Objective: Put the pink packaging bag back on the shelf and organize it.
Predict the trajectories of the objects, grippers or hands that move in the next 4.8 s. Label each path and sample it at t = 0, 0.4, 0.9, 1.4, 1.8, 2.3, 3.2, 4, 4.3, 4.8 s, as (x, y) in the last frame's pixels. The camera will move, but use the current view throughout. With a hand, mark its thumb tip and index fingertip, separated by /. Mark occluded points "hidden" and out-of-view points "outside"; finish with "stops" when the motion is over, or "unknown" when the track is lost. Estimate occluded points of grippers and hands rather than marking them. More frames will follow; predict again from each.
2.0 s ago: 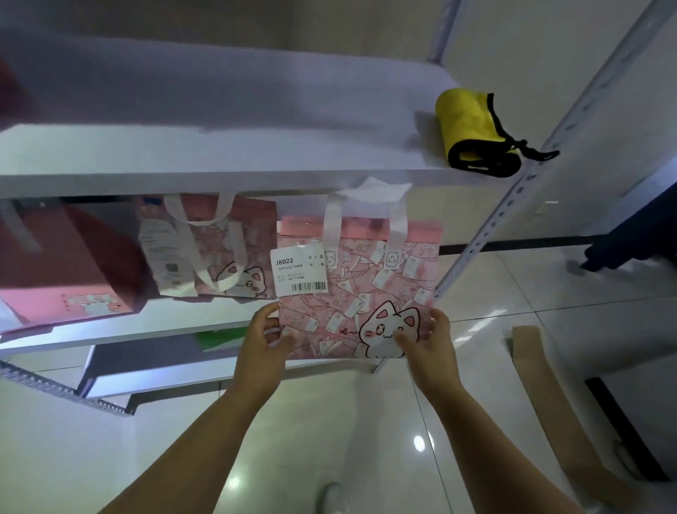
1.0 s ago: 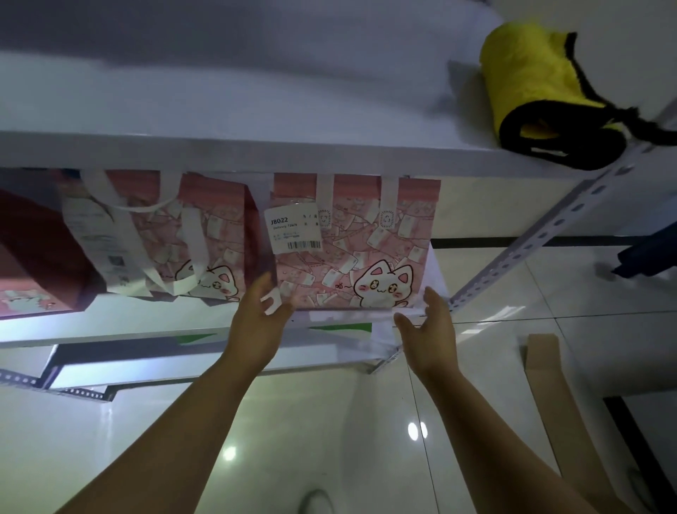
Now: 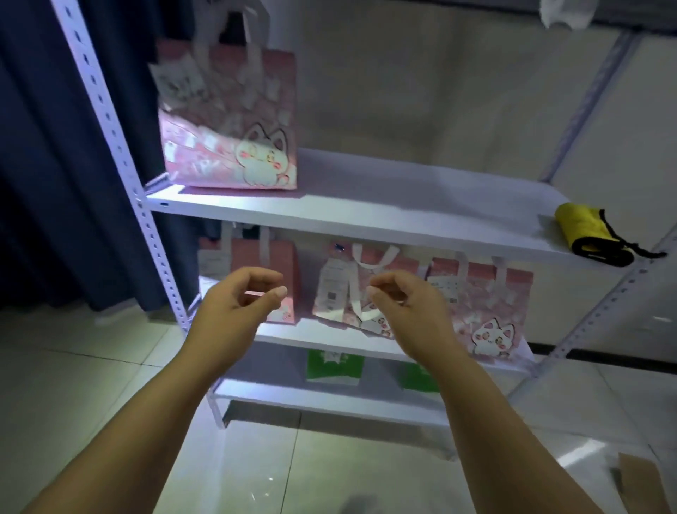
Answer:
pink cat-print bag with handwritten 39 label: (228, 119) (228, 119) (228, 119) (255, 142) (295, 145) (362, 150) (418, 155) stops
left hand: (282, 286)/(282, 278) (225, 207)/(225, 197) (194, 159)/(179, 137) (181, 155)/(181, 136) (212, 159)/(216, 138) (287, 169)/(292, 151) (366, 179)/(363, 164) (378, 203)/(374, 189) (358, 258)/(358, 244) (270, 311)/(269, 301)
right hand: (370, 289)/(365, 283) (307, 200)/(302, 197) (293, 158)/(296, 147) (297, 163)/(299, 146) (339, 170)/(339, 149) (411, 184)/(415, 165) (472, 190)/(476, 178) (473, 205)/(476, 199) (428, 251)/(428, 245) (341, 299)/(340, 296)

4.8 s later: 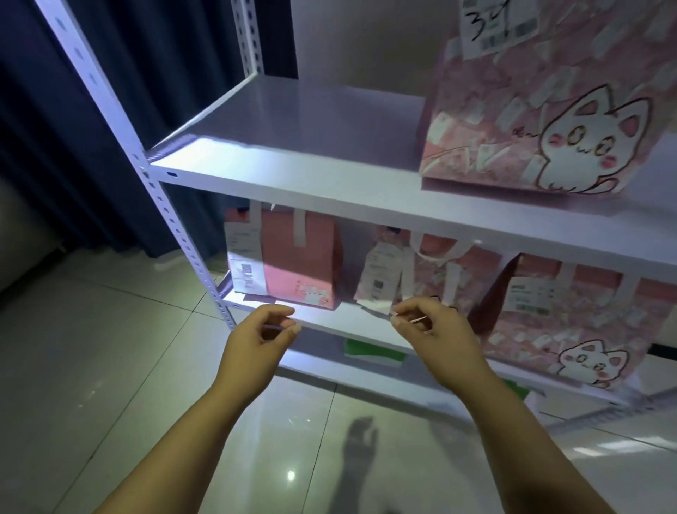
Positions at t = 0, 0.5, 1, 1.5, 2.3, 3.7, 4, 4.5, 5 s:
pink cat-print bag with handwritten 39 label: (550, 90) (550, 90) (550, 90) (550, 90) (550, 90) (550, 90) (550, 90) (550, 90) (534, 85)
pink cat-print bag with 046 receipt: (428, 278) (428, 278) (428, 278) (428, 278) (432, 308) outside outside outside outside
left hand: (296, 326)/(295, 313) (246, 339)/(246, 328) (309, 339)/(310, 329) (372, 305)/(363, 279) (362, 315)/(369, 309) (594, 339)/outside outside outside outside
right hand: (392, 320)/(391, 315) (346, 343)/(345, 343) (407, 352)/(403, 353) (443, 336)/(468, 324) (480, 356)/(476, 356) unknown

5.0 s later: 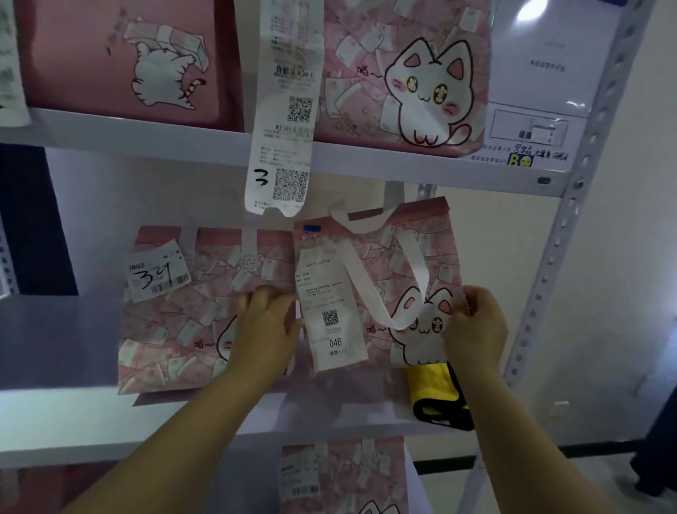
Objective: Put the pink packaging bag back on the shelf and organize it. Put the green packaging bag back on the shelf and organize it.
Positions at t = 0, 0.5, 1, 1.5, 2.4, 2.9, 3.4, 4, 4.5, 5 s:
pink cat-print bag with handwritten 39 label: (206, 309) (194, 305) (149, 304) (151, 301) (159, 303) stops
pink cat-print bag with 046 receipt: (381, 288) (355, 293) (309, 307) (321, 308) (296, 318) stops
left hand: (296, 319)/(296, 297) (242, 333)/(247, 308) (196, 341)/(205, 314) (189, 352)/(197, 325) (209, 506)/(207, 478) outside outside outside outside outside
right hand: (463, 304)/(453, 294) (426, 309)/(421, 298) (380, 322)/(375, 320) (385, 340)/(385, 330) (352, 465)/(348, 460) outside outside outside outside outside

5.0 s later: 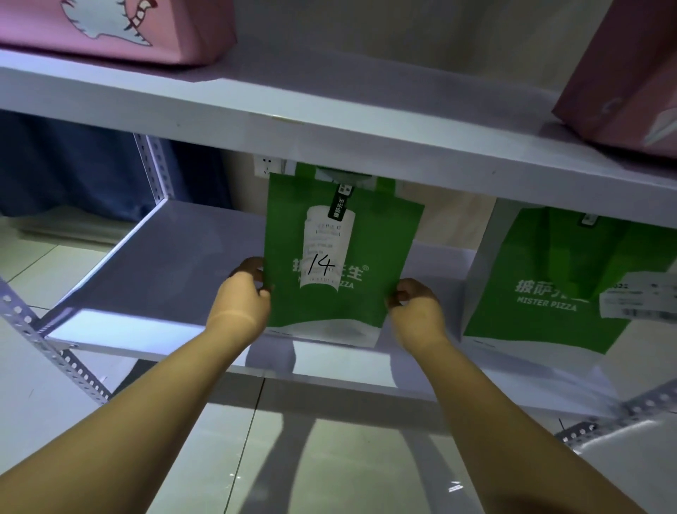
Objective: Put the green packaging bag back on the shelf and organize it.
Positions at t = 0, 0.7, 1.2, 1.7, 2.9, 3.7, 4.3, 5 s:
green Mister Pizza bag with 14 receipt: (335, 260) (283, 396) hidden hidden hidden hidden hidden hidden
left hand: (258, 285)/(268, 265) (147, 456)/(150, 458) unknown
right hand: (395, 305)/(387, 298) (412, 426)/(418, 449) unknown

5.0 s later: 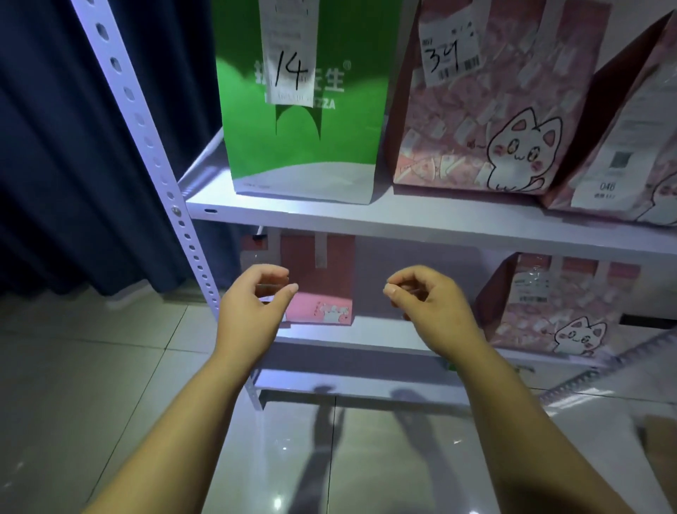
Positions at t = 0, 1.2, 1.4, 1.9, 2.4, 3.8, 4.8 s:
pink cat-print bag with J8022 label: (563, 307) (563, 307) (563, 307) (563, 307) (548, 293) (409, 234) (367, 194)
left hand: (294, 283)/(290, 273) (367, 352)/(366, 346) (398, 352)/(398, 348) (465, 361)/(468, 360) (506, 344)/(496, 319) (399, 339)/(393, 320) (474, 390)/(476, 389)
right hand: (388, 286)/(388, 287) (434, 339)/(432, 342) (446, 349)/(446, 353) (496, 361)/(498, 364) (582, 354)/(610, 345) (466, 339)/(473, 324) (508, 386)/(513, 387)

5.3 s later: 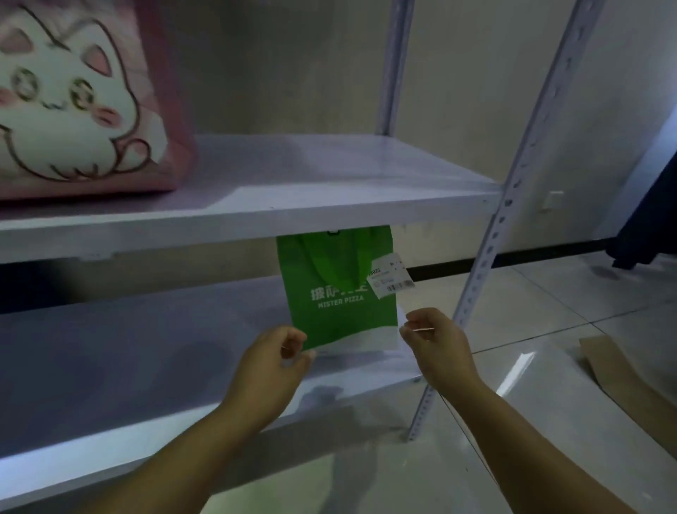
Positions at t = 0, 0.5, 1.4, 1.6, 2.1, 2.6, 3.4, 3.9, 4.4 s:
green Mister Pizza bag with J8022 label: (341, 291) (341, 291) (367, 370) (411, 403) (633, 448) outside outside outside outside
left hand: (311, 350)/(306, 345) (297, 337)/(280, 316) (302, 405)/(302, 409) (324, 430)/(328, 438) (437, 468)/(437, 474) (517, 365)/(498, 381) (228, 73)/(267, 23) (213, 78)/(223, 82) (215, 105)/(218, 66)
right hand: (402, 325)/(405, 317) (385, 329)/(401, 306) (433, 409)/(423, 415) (472, 445)/(461, 444) outside/(644, 509) outside (561, 104)/(525, 90) (441, 107)/(426, 87) (397, 120)/(394, 109)

